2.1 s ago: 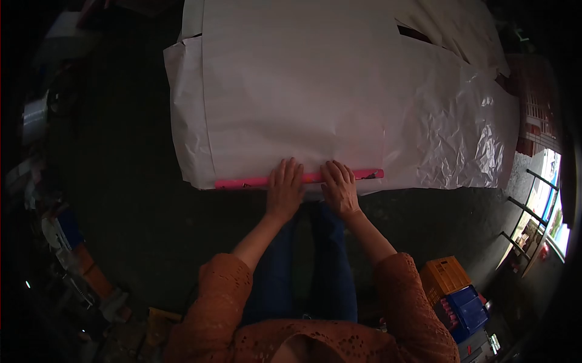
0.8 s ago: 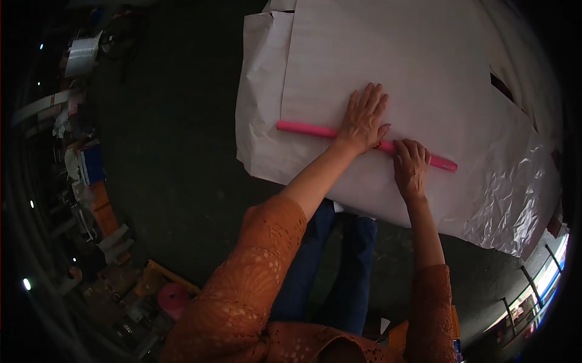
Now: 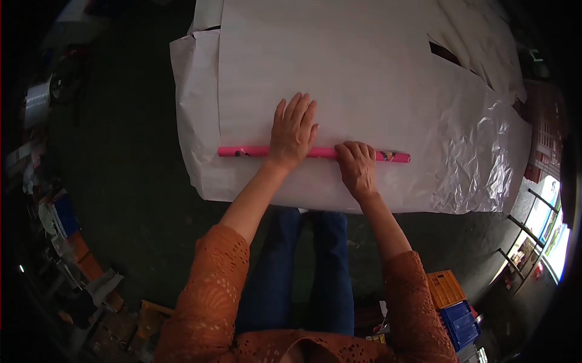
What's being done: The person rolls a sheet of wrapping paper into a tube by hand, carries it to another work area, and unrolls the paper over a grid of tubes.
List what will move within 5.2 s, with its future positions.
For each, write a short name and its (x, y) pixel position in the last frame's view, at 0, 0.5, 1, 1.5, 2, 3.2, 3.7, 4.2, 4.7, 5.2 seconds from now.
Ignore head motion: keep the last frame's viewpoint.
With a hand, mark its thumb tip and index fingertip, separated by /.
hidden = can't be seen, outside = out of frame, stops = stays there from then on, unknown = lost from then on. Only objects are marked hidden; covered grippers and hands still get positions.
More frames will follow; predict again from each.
pink wrapping paper tube: (315, 152) (312, 152) (313, 183) (315, 155) (320, 124) (326, 165) (322, 154) (327, 144) (318, 168) (326, 121)
left hand: (317, 133)/(315, 107) (321, 141)/(313, 108) (314, 207)/(313, 182) (316, 164)/(314, 139) (330, 114)/(327, 83) (314, 175)/(312, 147) (303, 180)/(302, 158) (331, 143)/(327, 110) (319, 190)/(323, 164) (337, 119)/(337, 96)
right hand: (340, 161)/(338, 148) (341, 167)/(341, 146) (341, 189)/(339, 177) (344, 163)/(342, 152) (348, 141)/(347, 122) (347, 174)/(348, 155) (346, 165)/(344, 153) (354, 153)/(354, 138) (347, 180)/(345, 166) (362, 142)/(362, 128)

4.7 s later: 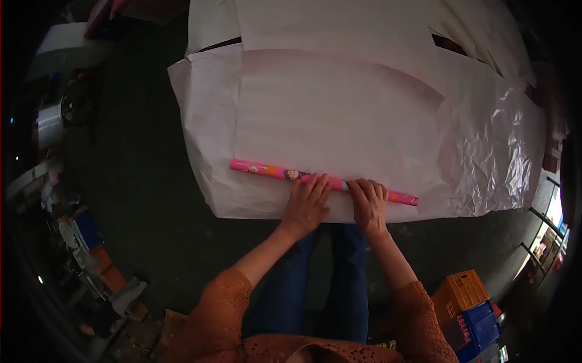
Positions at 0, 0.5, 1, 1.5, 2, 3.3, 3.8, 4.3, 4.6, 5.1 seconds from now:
pink wrapping paper tube: (326, 181) (329, 133) (331, 133) (333, 129) (342, 125) hidden (325, 281) (307, 273) (294, 285) (286, 287)
left hand: (329, 204)/(330, 178) (340, 130)/(337, 106) (352, 134)/(341, 98) (341, 170)/(344, 140) (361, 144)/(368, 124) unknown
right hand: (356, 192)/(353, 178) (369, 151)/(368, 137) (379, 160)/(385, 140) (388, 159)/(389, 141) (390, 158)/(393, 145) outside unknown

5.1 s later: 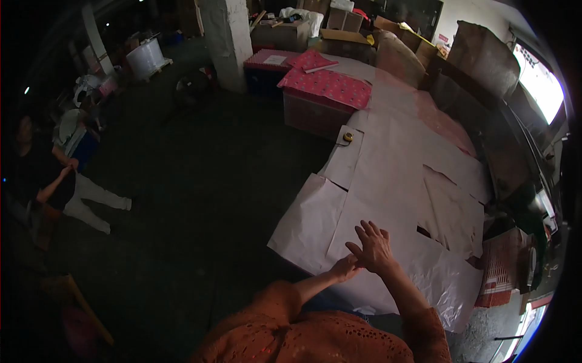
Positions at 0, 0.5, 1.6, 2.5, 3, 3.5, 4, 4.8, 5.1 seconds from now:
pink wrapping paper tube: (356, 265) (357, 263) (345, 360) outside (312, 323) (226, 259) (225, 213) (206, 188) (215, 174)
left hand: (360, 267)/(364, 258) (360, 267)/(363, 258) (336, 351)/(337, 347) outside (326, 290)/(328, 295) (228, 228)/(241, 228) (216, 209)/(227, 204) (201, 187)/(209, 182) (212, 166)/(223, 162)
right hand: (355, 240)/(357, 219) (336, 206)/(341, 173) outside unknown

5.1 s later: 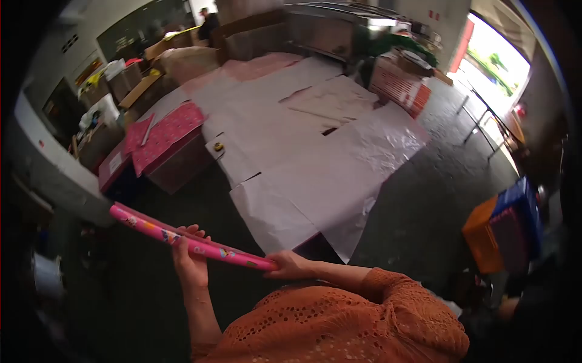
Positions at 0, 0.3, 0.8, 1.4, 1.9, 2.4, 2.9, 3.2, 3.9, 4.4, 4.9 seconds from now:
pink wrapping paper tube: (188, 243) (213, 224) (244, 222) (275, 198) (267, 205) (275, 204) (302, 193) (279, 182) (211, 193) (178, 212) (132, 241)
left hand: (181, 236)/(183, 227) (204, 213)/(208, 204) (221, 195)/(235, 194) (243, 161)/(255, 163) (218, 163)/(225, 165) (242, 147)/(248, 148) (275, 144)/(282, 145) (257, 153)/(265, 153) (178, 177)/(187, 176) (144, 200)/(152, 196) (112, 231)/(116, 229)
right hand: (266, 274)/(269, 265) (274, 282)/(281, 273) (304, 280)/(294, 279) (379, 247)/(348, 238) (347, 266)/(340, 250) (351, 265)/(343, 250) (363, 258)/(354, 247) (343, 256)/(338, 254) (284, 239)/(283, 239) (283, 247)/(282, 247) (201, 256)/(202, 260)

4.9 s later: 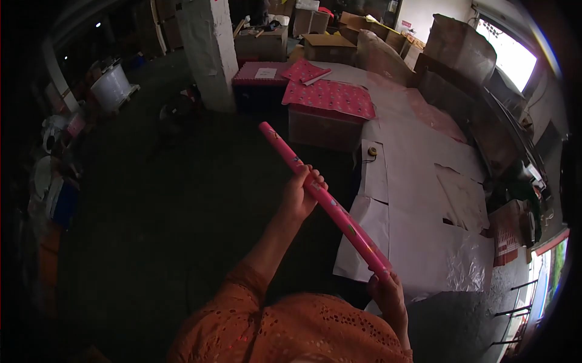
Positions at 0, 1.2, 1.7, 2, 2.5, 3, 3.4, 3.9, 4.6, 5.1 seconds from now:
pink wrapping paper tube: (323, 197) (269, 121) (233, 93) (231, 85) (245, 62) (248, 58) (250, 54) (237, 49) (267, 45) (275, 49)
left hand: (305, 165)/(309, 167) (236, 109)/(242, 111) (208, 94)/(212, 94) (209, 90)/(212, 90) (229, 60)/(231, 60) (256, 48)/(256, 47) (248, 44)/(249, 43) (239, 43)/(239, 43) (266, 40)/(268, 41) (276, 48)/(277, 49)
right hand: (381, 269)/(374, 269) (319, 135)/(312, 136) (267, 91)/(261, 93) (263, 77)/(258, 78) (281, 64)/(278, 67) (270, 81)/(268, 81) (257, 77)/(255, 78) (254, 62)/(256, 64) (273, 53)/(274, 55) (277, 50)/(280, 50)

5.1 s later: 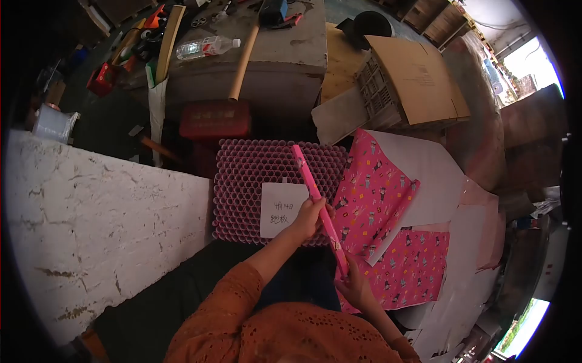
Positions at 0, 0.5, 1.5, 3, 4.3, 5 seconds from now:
pink wrapping paper tube: (321, 209) (362, 183) (379, 129) hidden hidden hidden
curled pink patterned paper sheet: (375, 198) (375, 198) (375, 198) (375, 198) (371, 201) (340, 201)
left hand: (324, 197)/(326, 200) (358, 168)/(352, 167) (334, 201)/(334, 204) (298, 245)/(297, 243) (378, 270)/(377, 261) (331, 240)/(334, 235)
right hand: (339, 281)/(346, 260) (371, 221)/(374, 206) (373, 129)/(375, 132) (335, 184)/(331, 178) (264, 343)/(264, 340) (276, 333)/(275, 330)

